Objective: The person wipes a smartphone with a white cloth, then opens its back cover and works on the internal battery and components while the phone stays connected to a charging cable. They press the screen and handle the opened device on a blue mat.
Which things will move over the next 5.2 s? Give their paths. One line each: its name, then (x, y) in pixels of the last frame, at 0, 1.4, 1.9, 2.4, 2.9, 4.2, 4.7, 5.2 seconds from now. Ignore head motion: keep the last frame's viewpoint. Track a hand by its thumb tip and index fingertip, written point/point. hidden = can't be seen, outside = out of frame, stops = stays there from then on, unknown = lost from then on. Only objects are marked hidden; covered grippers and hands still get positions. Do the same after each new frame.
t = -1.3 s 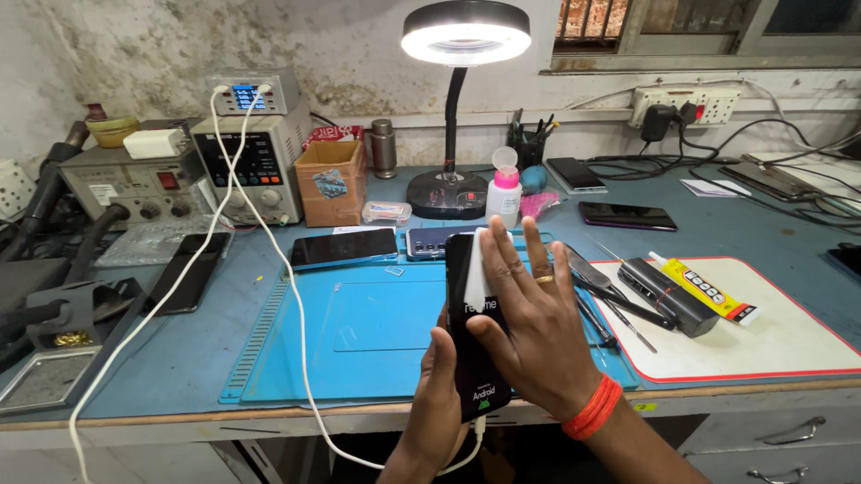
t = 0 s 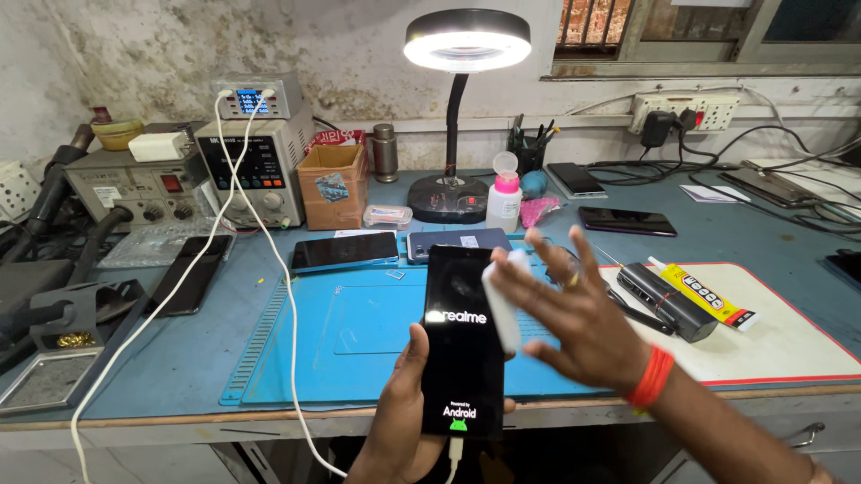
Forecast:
black realme smartphone: (463, 342) (440, 335) (437, 325) (396, 320) (413, 313) (458, 345) (457, 341) (492, 318)
white cloth: (503, 304) (485, 347) (487, 366) (468, 385) (448, 405) (483, 311) (477, 334) (465, 339)
left hand: (410, 326)/(477, 320) (391, 319)/(445, 314) (390, 323)/(444, 312) (348, 333)/(402, 294) (377, 333)/(438, 302) (423, 350)/(456, 317) (435, 356)/(451, 323) (449, 365)/(477, 336)
right hand: (520, 350)/(491, 272) (507, 395)/(469, 322) (507, 420)/(471, 340) (471, 443)/(466, 355) (446, 470)/(429, 372) (470, 375)/(488, 282) (460, 396)/(473, 285) (449, 418)/(460, 310)

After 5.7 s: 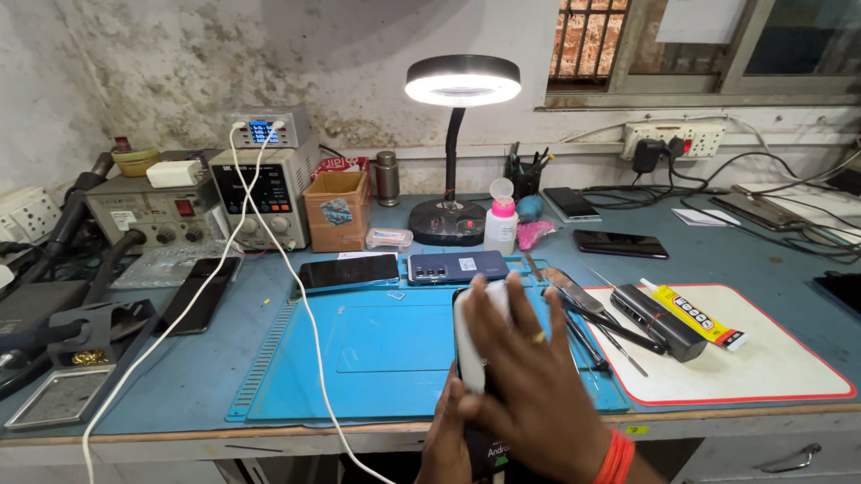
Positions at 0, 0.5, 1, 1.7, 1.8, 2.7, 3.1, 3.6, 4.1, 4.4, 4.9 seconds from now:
black realme smartphone: (482, 383) (474, 379) (464, 379) (451, 372) (451, 370) (475, 387) (476, 398) (475, 395) (489, 405) (453, 377) (406, 353)
white cloth: (472, 336) (486, 318) (483, 332) (461, 358) (478, 362) (489, 331) (474, 330) (477, 328) (479, 333) (442, 445) (453, 432)
left hand: (451, 377)/(473, 350) (440, 378)/(461, 348) (433, 384)/(453, 349) (416, 377)/(459, 348) (414, 373)/(461, 345) (439, 381)/(476, 352) (443, 386)/(468, 361) (436, 383)/(472, 358) (405, 378)/(490, 357) (361, 378)/(450, 345) (361, 370)/(417, 327)
right hand: (462, 406)/(478, 302) (468, 379)/(490, 284) (462, 389)/(481, 293) (450, 430)/(467, 327) (458, 434)/(473, 334) (475, 384)/(492, 296) (466, 384)/(485, 293) (463, 385)/(481, 291) (474, 399)/(473, 305) (451, 479)/(424, 449) (457, 469)/(441, 427)

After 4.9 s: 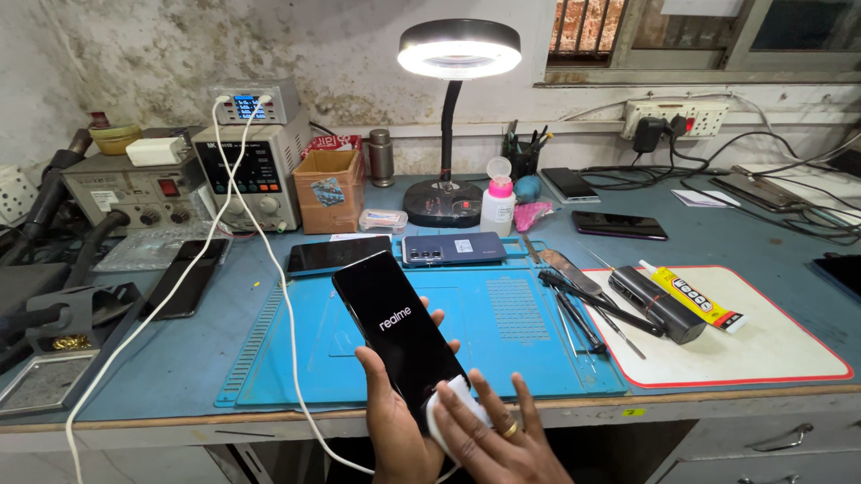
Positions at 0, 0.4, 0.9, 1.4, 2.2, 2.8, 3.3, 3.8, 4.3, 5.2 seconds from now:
black realme smartphone: (401, 336) (395, 336) (385, 338) (430, 349) (447, 361) (464, 375) (464, 375) (455, 355) (454, 359) (382, 348)
white cloth: (448, 414) (447, 416) (440, 427) (457, 349) (468, 359) (477, 305) (478, 307) (435, 407) (430, 413) (438, 432)
left hand: (355, 353)/(412, 310) (347, 358)/(396, 307) (339, 359)/(384, 306) (386, 355)/(449, 324) (403, 364)/(445, 334) (434, 388)/(458, 355) (431, 379)/(448, 350) (390, 352)/(464, 344) (385, 352)/(468, 351) (338, 372)/(370, 317)
right hand: (453, 450)/(436, 410) (446, 459)/(436, 404) (445, 464)/(428, 410) (460, 415)/(471, 318) (459, 418)/(477, 317) (457, 356)/(482, 259) (458, 355)/(482, 262) outside/(416, 379) (438, 440)/(407, 410) (428, 463)/(418, 420)

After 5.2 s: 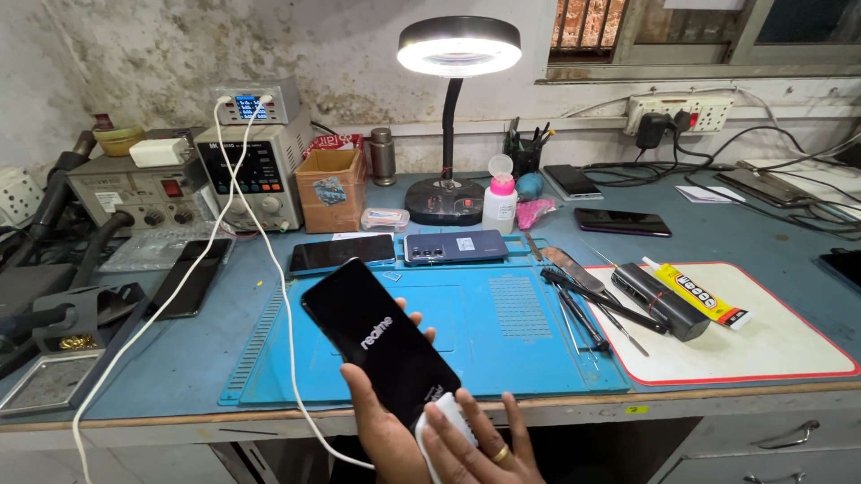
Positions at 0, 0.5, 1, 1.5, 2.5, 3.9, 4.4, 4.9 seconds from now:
black realme smartphone: (385, 347) (430, 339) (449, 328) (461, 354) (454, 347) (461, 337) (467, 306) (471, 310)
white cloth: (441, 430) (450, 399) (463, 366) (474, 338) (461, 397) (472, 304) (461, 301) (457, 300)
left hand: (341, 370)/(373, 316) (379, 355)/(436, 309) (423, 354)/(470, 316) (438, 358)/(469, 321) (417, 351)/(479, 329) (434, 321)/(489, 301) (437, 297)/(484, 284) (438, 302)/(485, 285)
right hand: (431, 461)/(421, 419) (444, 436)/(438, 380) (471, 440)/(473, 342) (472, 408)/(488, 314) (454, 465)/(463, 367) (462, 359)/(475, 270) (452, 350)/(457, 276) (444, 351)/(452, 274)

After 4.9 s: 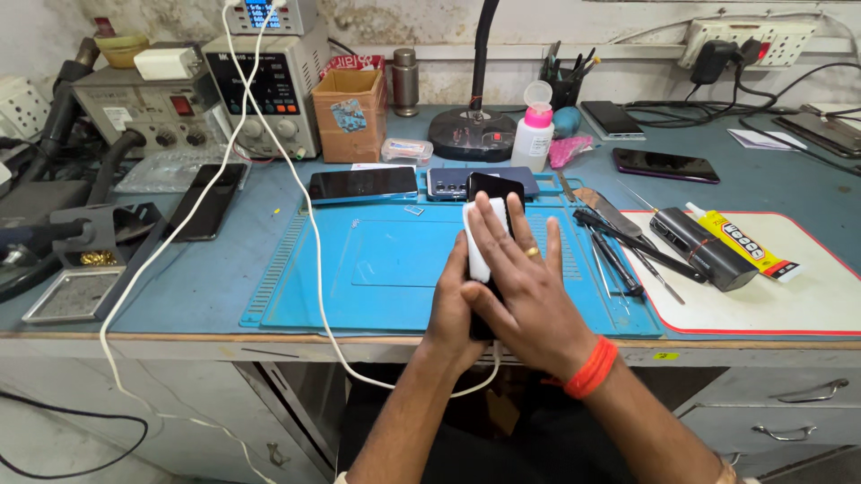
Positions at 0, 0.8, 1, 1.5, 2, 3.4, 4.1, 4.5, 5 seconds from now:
black realme smartphone: (492, 251) (499, 261) (506, 260) (502, 266) (501, 268) (509, 253) (501, 271) (491, 265) (493, 270)
white cloth: (480, 239) (515, 223) (484, 231) (493, 245) (507, 226) (487, 262) (481, 237) (481, 266) (499, 228)
left hand: (459, 241)/(509, 227) (476, 237)/(511, 221) (477, 249)/(506, 218) (471, 248)/(508, 226) (477, 246)/(511, 228) (469, 255)/(511, 230) (470, 255)/(503, 228) (458, 252)/(506, 237) (461, 247)/(504, 232)
right hand: (464, 290)/(476, 212) (492, 262)/(521, 181) (468, 292)/(484, 207) (473, 299)/(496, 213) (488, 272)/(520, 190) (471, 311)/(487, 234) (472, 286)/(487, 213) (467, 317)/(485, 238) (481, 271)/(506, 194)

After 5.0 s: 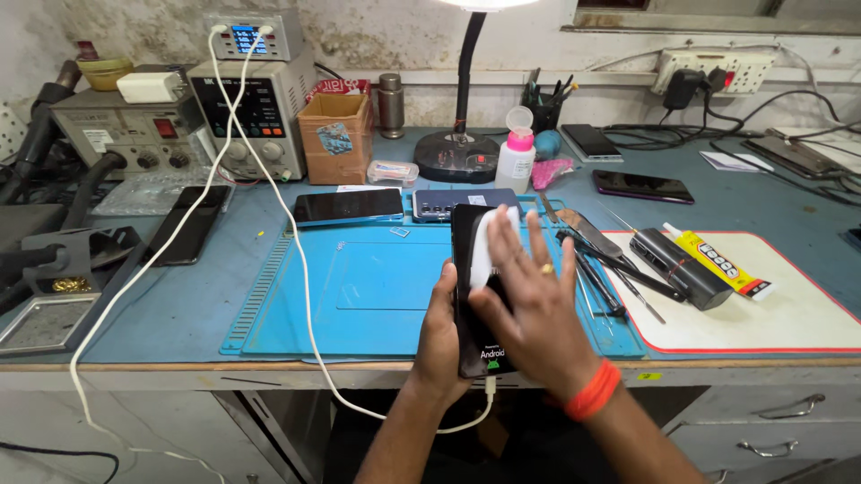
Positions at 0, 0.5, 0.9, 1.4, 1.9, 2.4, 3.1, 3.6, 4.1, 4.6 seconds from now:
black realme smartphone: (479, 290) (487, 291) (483, 292) (477, 283) (484, 281) (484, 295) (484, 291) (473, 287) (483, 283) (462, 287)
white cloth: (484, 249) (496, 228) (468, 271) (476, 307) (469, 299) (477, 261) (461, 228) (485, 309) (455, 313) (499, 361)
left hand: (447, 267)/(490, 252) (456, 271)/(486, 255) (446, 271)/(492, 252) (440, 271)/(500, 267) (443, 268)/(494, 258) (450, 272)/(488, 251) (453, 274)/(488, 253) (440, 266)/(494, 254) (444, 264)/(505, 267) (419, 268)/(474, 252)
right hand: (467, 291)/(490, 215) (484, 269)/(505, 201) (453, 330)/(472, 246) (467, 364)/(484, 280) (460, 359)/(476, 275) (465, 318)/(487, 237) (454, 277)/(479, 198) (472, 367)/(495, 282) (454, 394)/(457, 303) (497, 421)/(511, 341)

